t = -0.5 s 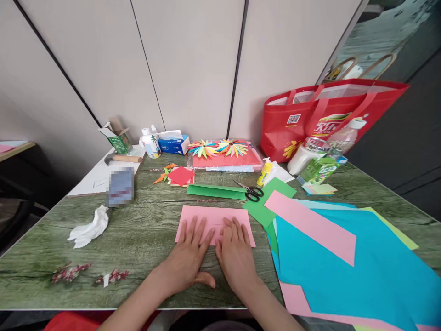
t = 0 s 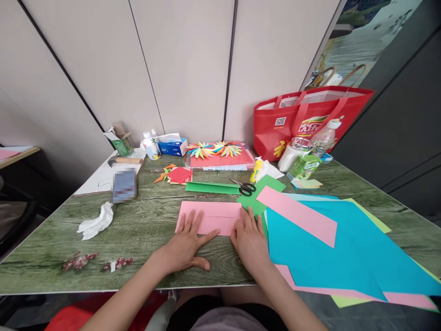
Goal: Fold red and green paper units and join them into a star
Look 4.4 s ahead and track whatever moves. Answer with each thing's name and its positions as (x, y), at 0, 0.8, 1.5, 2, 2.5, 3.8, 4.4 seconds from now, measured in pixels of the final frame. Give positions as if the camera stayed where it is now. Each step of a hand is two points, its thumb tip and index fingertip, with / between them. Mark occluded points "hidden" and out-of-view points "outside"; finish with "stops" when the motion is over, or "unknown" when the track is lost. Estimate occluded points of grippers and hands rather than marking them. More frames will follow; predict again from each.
folded pink paper: (211, 218) (212, 219) (211, 219) (209, 219) (210, 219) (212, 240) (214, 237)
left hand: (211, 269)/(219, 231) (198, 268)/(207, 230) (177, 254)/(179, 230) (195, 224)/(200, 225) (196, 223)/(198, 221) (215, 273)/(215, 233) (216, 245)/(219, 220)
right hand: (236, 228)/(237, 225) (218, 247)/(219, 226) (217, 247)/(219, 228) (232, 216)/(225, 214) (230, 208)/(223, 207) (209, 271)/(207, 240) (202, 290)/(207, 242)

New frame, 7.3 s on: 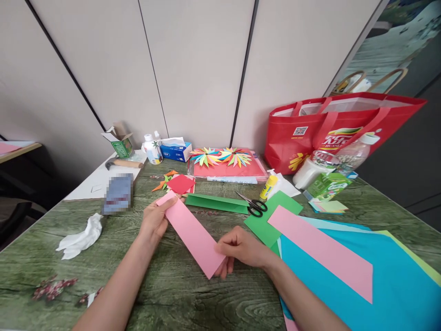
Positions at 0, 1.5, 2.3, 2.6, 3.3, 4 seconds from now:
folded pink paper: (193, 234) (208, 219) (216, 219) (216, 222) (219, 226) (220, 225)
left hand: (180, 198)/(177, 194) (213, 225)/(211, 226) (205, 213)/(207, 210) (204, 215)/(206, 214) (208, 218)/(211, 214) (207, 217)/(208, 214)
right hand: (215, 250)/(223, 269) (213, 233)/(216, 239) (223, 221)/(229, 212) (223, 221)/(228, 213) (226, 219)/(228, 217) (227, 217)/(231, 210)

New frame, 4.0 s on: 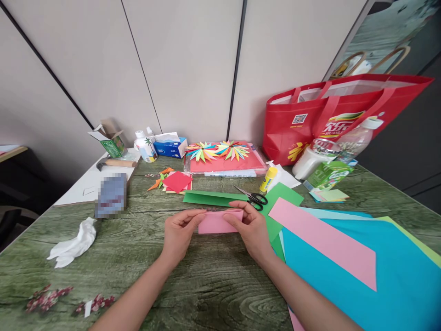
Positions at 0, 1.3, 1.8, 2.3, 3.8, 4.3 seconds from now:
folded pink paper: (218, 222) (218, 220) (217, 216) (215, 213) (223, 226) (220, 219)
left hand: (205, 216)/(205, 212) (203, 213)/(202, 213) (203, 212)/(201, 212) (201, 210)/(199, 210) (211, 218)/(210, 219) (205, 214)/(206, 214)
right hand: (226, 215)/(229, 206) (231, 208)/(233, 210) (231, 210)/(234, 216) (231, 215)/(230, 213) (226, 221)/(230, 216) (232, 204)/(234, 214)

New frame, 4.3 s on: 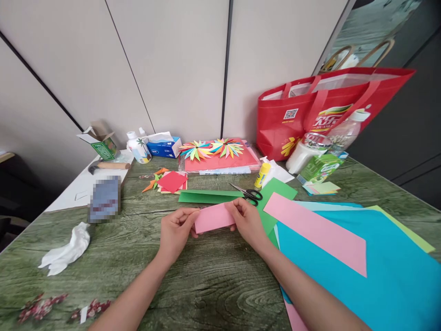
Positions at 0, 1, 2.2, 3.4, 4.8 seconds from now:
folded pink paper: (214, 218) (211, 240) hidden (225, 246) (225, 246)
folded green paper strip: (210, 197) (207, 199) (212, 231) (216, 223) (211, 214)
left hand: (200, 213)/(200, 213) (201, 219)/(202, 222) (206, 219)/(200, 235) (193, 219)/(206, 208) (197, 214)/(202, 202)
right hand: (226, 202)/(228, 212) (227, 210)/(224, 199) (213, 223)/(209, 237) (225, 213)/(212, 218) (222, 212)/(222, 203)

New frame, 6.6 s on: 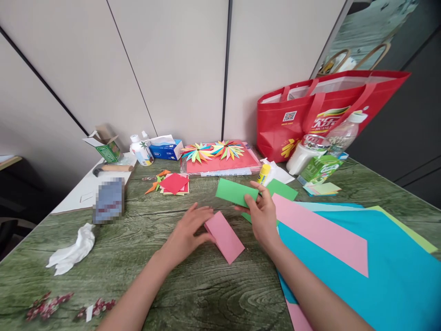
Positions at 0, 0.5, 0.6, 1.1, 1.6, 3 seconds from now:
folded pink paper: (225, 236) (225, 236) (225, 236) (229, 234) (210, 216) (208, 216)
folded green paper strip: (236, 193) (229, 197) (229, 196) (237, 184) (303, 157) (302, 199)
left hand: (217, 240)/(217, 215) (207, 224)/(210, 217) (205, 222)/(212, 211) (211, 231)/(219, 229) (191, 215)/(200, 211) (178, 158)/(178, 151)
right hand: (246, 194)/(249, 184) (250, 189)/(240, 190) (252, 187)/(241, 190) (253, 189)/(253, 187) (282, 186)/(291, 184) (224, 178)/(212, 176)

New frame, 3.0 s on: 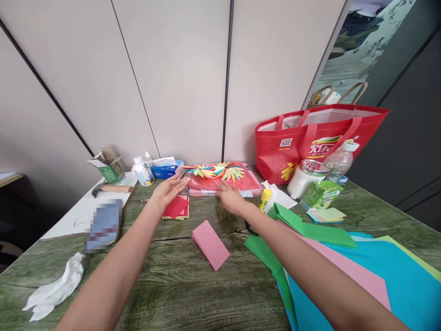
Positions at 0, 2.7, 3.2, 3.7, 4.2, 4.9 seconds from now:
left hand: (181, 180)/(182, 173) (184, 178)/(184, 180) stops
right hand: (227, 202)/(215, 199) (217, 201)/(212, 197) unknown

